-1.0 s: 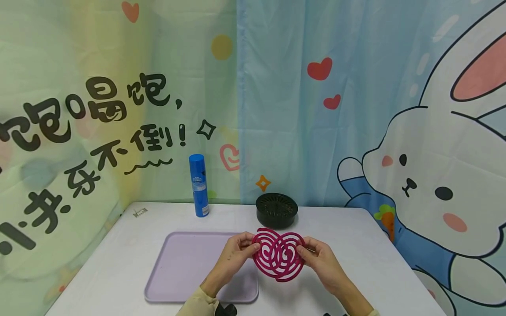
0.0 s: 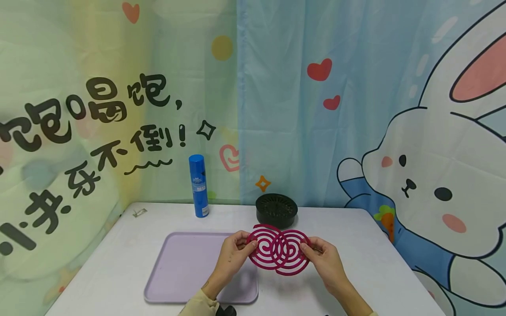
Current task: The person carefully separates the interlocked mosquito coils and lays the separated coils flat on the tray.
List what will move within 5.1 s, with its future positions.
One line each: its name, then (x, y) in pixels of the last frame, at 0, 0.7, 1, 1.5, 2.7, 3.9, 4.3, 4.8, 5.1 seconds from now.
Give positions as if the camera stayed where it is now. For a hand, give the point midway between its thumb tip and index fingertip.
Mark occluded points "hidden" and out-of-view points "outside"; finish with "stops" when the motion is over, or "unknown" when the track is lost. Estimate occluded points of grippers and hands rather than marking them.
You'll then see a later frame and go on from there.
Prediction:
magenta spiral mosquito coil: (265, 247) (264, 246) (262, 246) (264, 244) (260, 246) (244, 244) (231, 243) (215, 243) (207, 244)
magenta spiral mosquito coil: (291, 252) (291, 251) (292, 251) (296, 250) (299, 250) (288, 249) (275, 245) (262, 244) (253, 245)
left hand: (263, 237) (261, 237) (259, 238) (260, 237) (256, 239) (240, 238) (228, 238) (212, 240) (204, 241)
right hand: (306, 239) (306, 239) (307, 239) (311, 239) (315, 239) (304, 236) (290, 233) (277, 233) (268, 233)

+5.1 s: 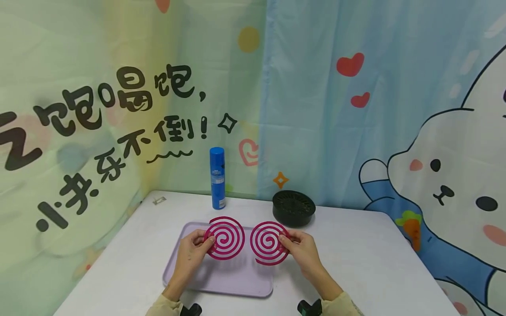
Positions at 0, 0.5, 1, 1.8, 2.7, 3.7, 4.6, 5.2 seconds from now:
magenta spiral mosquito coil: (224, 238) (213, 241) (207, 242) (206, 249) (204, 253) (203, 253) stops
magenta spiral mosquito coil: (270, 242) (261, 245) (256, 247) (254, 253) (253, 253) (252, 254) (249, 256) (247, 257)
left hand: (222, 234) (211, 237) (205, 238) (204, 244) (197, 245) (195, 249) (236, 250) (239, 252)
right hand: (286, 232) (277, 235) (272, 236) (269, 242) (268, 241) (268, 242) stops

